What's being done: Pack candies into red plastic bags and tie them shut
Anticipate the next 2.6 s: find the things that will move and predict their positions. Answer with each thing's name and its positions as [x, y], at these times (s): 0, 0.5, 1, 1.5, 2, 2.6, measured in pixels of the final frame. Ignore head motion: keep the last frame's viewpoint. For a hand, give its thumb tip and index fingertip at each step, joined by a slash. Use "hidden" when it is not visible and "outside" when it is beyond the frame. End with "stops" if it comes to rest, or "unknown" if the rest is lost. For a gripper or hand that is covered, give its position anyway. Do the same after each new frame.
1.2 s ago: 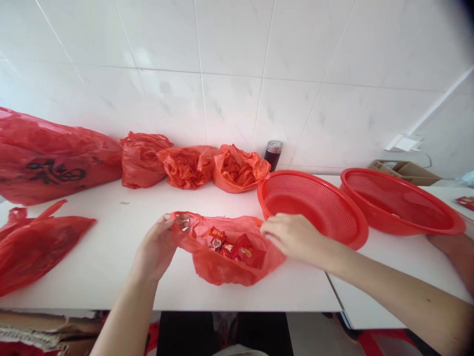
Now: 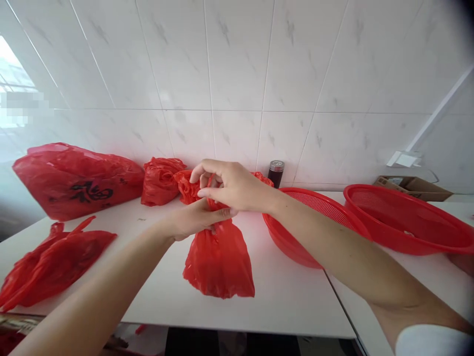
small red plastic bag: [218, 255] [205, 246] [211, 250] [204, 243] [196, 258] [209, 259]
left hand: [232, 210]/[233, 210] [214, 199]/[215, 216] [200, 215]/[205, 213] [171, 253]/[172, 265] [195, 230]/[203, 228] [190, 246]/[200, 241]
right hand: [206, 190]/[198, 183] [220, 220]/[217, 219] [209, 210]/[202, 209] [233, 211]/[235, 219] [210, 236]/[211, 237] [222, 230]/[223, 233]

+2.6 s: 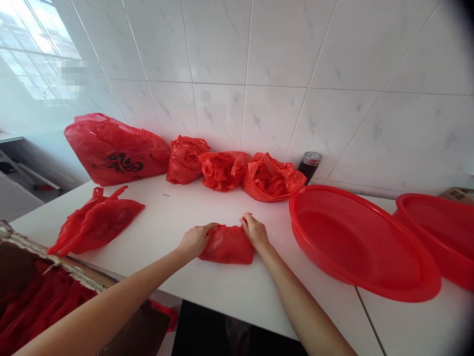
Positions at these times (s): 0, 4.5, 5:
small red plastic bag: [227, 245] [134, 215] [134, 215]
red plastic colander basket: [361, 241] [361, 241] [406, 241]
red plastic colander basket: [438, 235] outside outside
left hand: [210, 229]/[219, 226] [239, 236]/[240, 223] [330, 250]/[325, 229]
right hand: [243, 219]/[242, 221] [462, 266]/outside outside

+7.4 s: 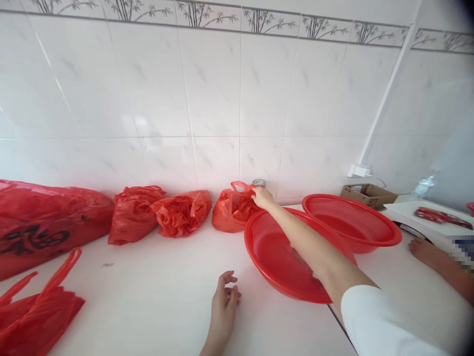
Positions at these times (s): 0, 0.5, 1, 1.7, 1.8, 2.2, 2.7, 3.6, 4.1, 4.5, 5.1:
small red plastic bag: [243, 196] [242, 154] [202, 299] [207, 328] [197, 334] [211, 338] [167, 328] [224, 322] outside [202, 333] [211, 326]
left hand: [234, 285]/[234, 274] [236, 283]/[233, 274] [184, 292]/[192, 286] [168, 335]/[168, 332] [146, 340]/[143, 346] [175, 329]/[165, 347] [124, 353]/[118, 354] outside/[197, 325] [152, 350]/[150, 354] [176, 347]/[180, 337] [181, 331]/[180, 292]
right hand: [252, 193]/[252, 189] [257, 158]/[256, 148] [250, 308]/[240, 323] [260, 321]/[254, 333] [263, 317]/[255, 328] outside [232, 313]/[219, 289] [232, 304]/[223, 302] [227, 322]/[222, 309] [223, 312]/[221, 315] [232, 330]/[223, 327]

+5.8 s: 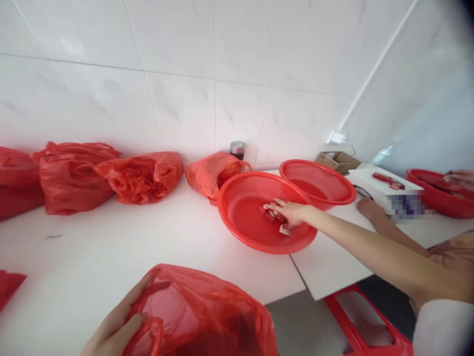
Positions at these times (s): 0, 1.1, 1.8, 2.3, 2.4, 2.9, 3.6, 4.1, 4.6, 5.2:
small red plastic bag: [201, 316] [218, 293] [205, 288] [208, 288] [208, 288] [209, 290] [163, 289] [145, 244] [134, 251] [144, 249]
handful of red wrapped candies: [276, 216] [248, 216] [212, 274] [212, 274] [212, 274] [212, 274] [212, 274] hidden hidden hidden
few red wrapped candies: hidden hidden [267, 220] [248, 213] [246, 217] [231, 232] hidden hidden hidden hidden
left hand: [151, 302]/[154, 275] [172, 270]/[161, 254] [159, 298]/[162, 257] [166, 335]/[160, 292] [169, 326]/[166, 292] [169, 313]/[173, 297] [29, 306]/[53, 310] [55, 216]/[65, 226] [54, 200]/[42, 221] [140, 227]/[150, 192]
right hand: [290, 232]/[268, 202] [245, 231]/[236, 217] [242, 213]/[235, 196] [254, 223]/[245, 206] [252, 224]/[241, 214] [235, 247]/[228, 236] [230, 262]/[244, 258] [224, 201]/[215, 198] [224, 191]/[222, 193] [153, 191]/[109, 206]

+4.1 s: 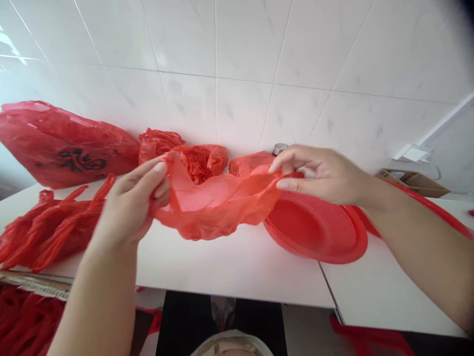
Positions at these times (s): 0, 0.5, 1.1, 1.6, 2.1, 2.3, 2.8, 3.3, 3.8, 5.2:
small red plastic bag: [213, 206] [203, 209] [214, 208] [197, 239] [207, 220] [210, 230] [194, 224] [199, 221] [204, 210] [209, 219]
left hand: [175, 171]/[177, 179] [173, 162]/[166, 173] [214, 192]/[219, 170] [206, 177]/[207, 190] [206, 200]/[209, 204] [195, 193]/[204, 192] [183, 218]/[180, 234] [190, 188]/[193, 202] [190, 200]/[193, 208] [191, 207]/[191, 215]
right hand: [277, 188]/[267, 186] [274, 182]/[271, 184] [230, 167]/[207, 170] [215, 184]/[206, 180] [212, 180]/[201, 174] [210, 184]/[197, 184] [232, 186]/[232, 193] [212, 201]/[210, 202] [220, 194]/[219, 194] [230, 202]/[228, 204]

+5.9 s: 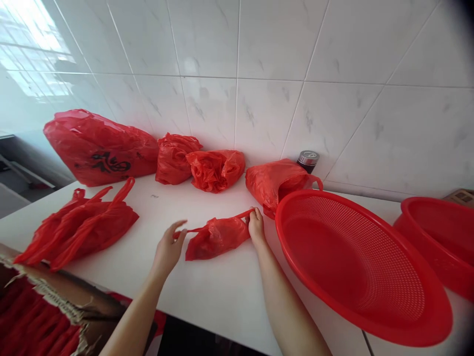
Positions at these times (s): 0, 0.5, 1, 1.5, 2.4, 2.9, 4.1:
small red plastic bag: [218, 237] [198, 216] [195, 229] [191, 245] [139, 239] hidden hidden
red plastic colander basket: [441, 241] [441, 241] [441, 241] [441, 241] hidden hidden outside
left hand: [187, 228]/[188, 224] [200, 212]/[196, 213] unknown
right hand: [250, 211]/[251, 215] [251, 210]/[252, 210] [245, 212]/[247, 213] [194, 236]/[182, 238] [195, 241]/[193, 247] [192, 248]/[191, 252] outside

